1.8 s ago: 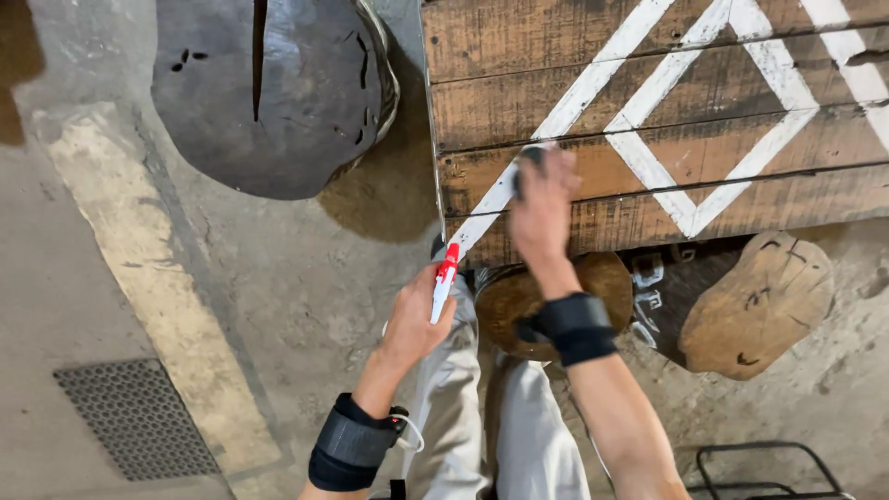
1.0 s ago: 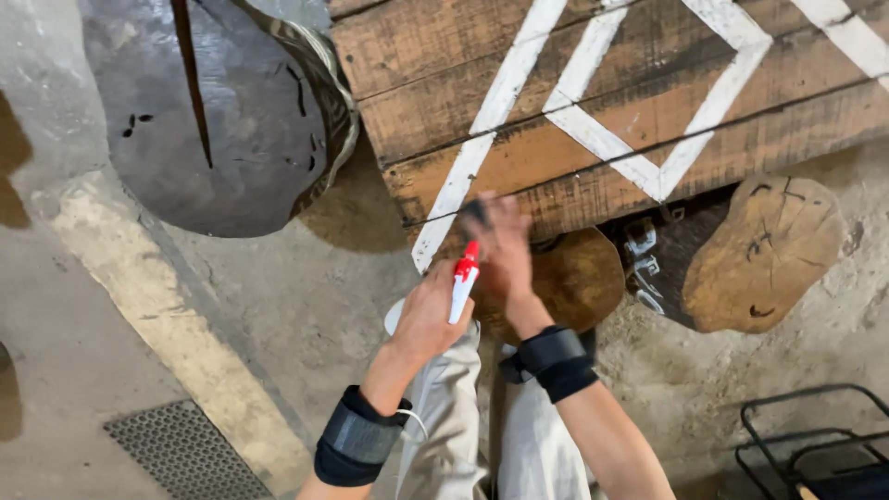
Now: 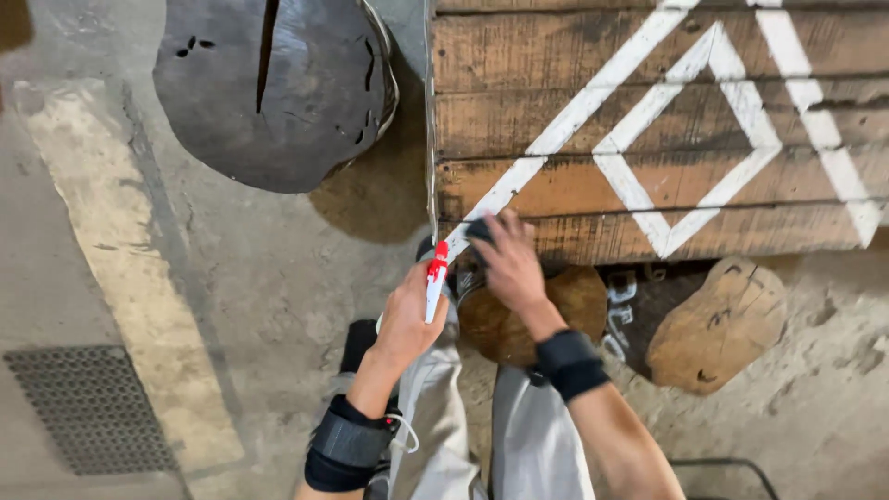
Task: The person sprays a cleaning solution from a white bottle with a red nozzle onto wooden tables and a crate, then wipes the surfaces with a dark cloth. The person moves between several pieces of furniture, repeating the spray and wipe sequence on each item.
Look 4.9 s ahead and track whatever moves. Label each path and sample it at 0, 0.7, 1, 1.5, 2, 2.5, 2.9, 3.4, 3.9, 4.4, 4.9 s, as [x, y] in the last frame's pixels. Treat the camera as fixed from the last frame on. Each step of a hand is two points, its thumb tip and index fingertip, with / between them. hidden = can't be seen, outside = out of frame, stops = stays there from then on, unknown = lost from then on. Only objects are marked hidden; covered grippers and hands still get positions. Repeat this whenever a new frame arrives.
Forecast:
white spray bottle with red nozzle: [435, 283] [528, 320] [612, 317] [607, 315] [597, 313] [570, 300] [556, 299] [537, 281] [527, 288] [507, 298] [468, 271]
dark wiping cloth: [481, 235] [597, 228] [731, 206] [661, 238] [588, 241] [597, 182] [676, 178] [661, 154] [652, 188] [569, 228] [510, 217]
left hand: [442, 294]/[433, 260] [532, 325]/[525, 300] [617, 328]/[612, 301] [614, 327]/[607, 302] [602, 322]/[597, 298] [578, 314]/[572, 288] [560, 312]/[557, 289] [545, 294]/[534, 273] [535, 299]/[528, 277] [517, 304]/[507, 280] [475, 277]/[467, 250]
right hand: [499, 262]/[481, 239] [608, 248]/[591, 228] [709, 218]/[729, 193] [670, 258]/[657, 235] [598, 267]/[578, 238] [602, 208]/[606, 171] [666, 202]/[683, 159] [667, 186]/[650, 136] [660, 207]/[652, 172] [591, 243]/[556, 218] [525, 245]/[495, 212]

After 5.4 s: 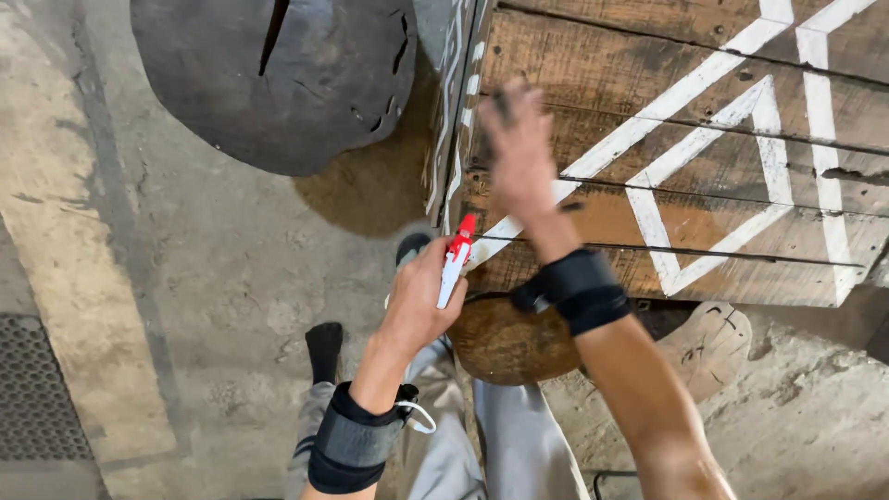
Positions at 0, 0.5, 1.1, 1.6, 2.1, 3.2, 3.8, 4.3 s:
white spray bottle with red nozzle: [454, 265] [450, 279] [460, 316] [581, 342] [739, 332] [793, 346] [809, 343] [801, 337]
dark wiping cloth: [500, 118] [544, 144] [572, 243] [648, 267] [713, 230] [841, 259] [844, 245] [827, 274]
left hand: [460, 272]/[454, 241] [460, 291]/[455, 259] [473, 327]/[467, 302] [586, 349]/[583, 327] [742, 344]/[738, 322] [789, 358]/[798, 331] [809, 355]/[806, 333] [799, 350]/[800, 323]
right hand: [500, 148]/[484, 100] [551, 181]/[538, 130] [557, 260]/[567, 226] [646, 290]/[640, 261] [693, 253]/[705, 221] [823, 262]/[861, 239] [825, 250]/[867, 227] [815, 280]/[841, 261]

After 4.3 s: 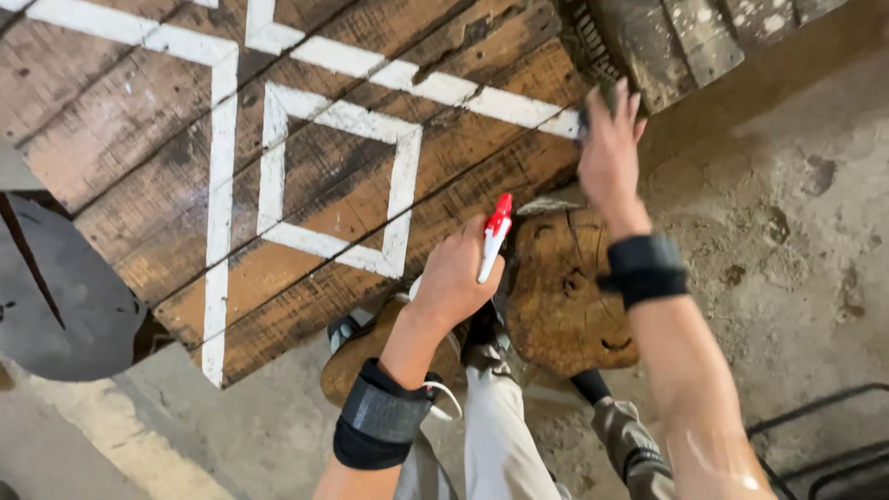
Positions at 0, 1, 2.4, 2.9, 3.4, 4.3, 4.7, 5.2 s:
white spray bottle with red nozzle: [493, 240] [351, 242] [225, 283] [209, 272] [154, 306] [83, 343] [100, 345] [115, 337]
dark wiping cloth: [594, 117] [382, 190] [369, 174] [351, 232] [234, 263] [235, 207] [192, 290] [178, 248]
left hand: [495, 256]/[487, 225] [358, 255]/[366, 235] [229, 290]/[238, 274] [218, 277]/[223, 268] [164, 312]/[173, 291] [92, 346]/[96, 328] [104, 348]/[111, 334] [122, 340]/[126, 320]
right hand: [591, 131]/[593, 94] [374, 232]/[353, 189] [363, 202]/[354, 161] [355, 257]/[323, 230] [230, 298]/[207, 268] [232, 230]/[216, 196] [191, 312]/[161, 292] [190, 269]/[153, 235]

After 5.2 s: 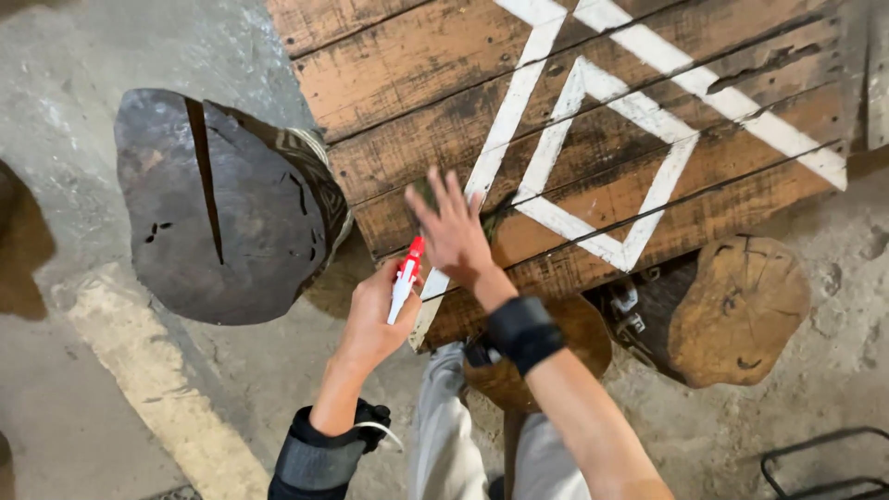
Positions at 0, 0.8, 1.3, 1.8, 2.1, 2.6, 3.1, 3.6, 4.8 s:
white spray bottle with red nozzle: [404, 283] [581, 277] [726, 218] [737, 271] [733, 276] [752, 263] [770, 292] [820, 227] [803, 166]
dark wiping cloth: [428, 203] [685, 177] [716, 126] [719, 184] [711, 190] [710, 193] [717, 179] [692, 181] [698, 46]
left hand: [414, 288]/[415, 268] [592, 282]/[588, 266] [740, 227]/[731, 203] [750, 287]/[742, 274] [742, 288]/[736, 273] [766, 267]/[746, 250] [786, 299]/[763, 280] [843, 224]/[812, 212] [824, 159]/[800, 162]
right hand: [428, 226]/[410, 185] [670, 192]/[687, 152] [694, 148]/[718, 101] [697, 214]/[711, 171] [679, 246]/[704, 169] [685, 245]/[709, 152] [687, 236]/[711, 152] [702, 185]/[692, 164] [707, 66]/[675, 54]

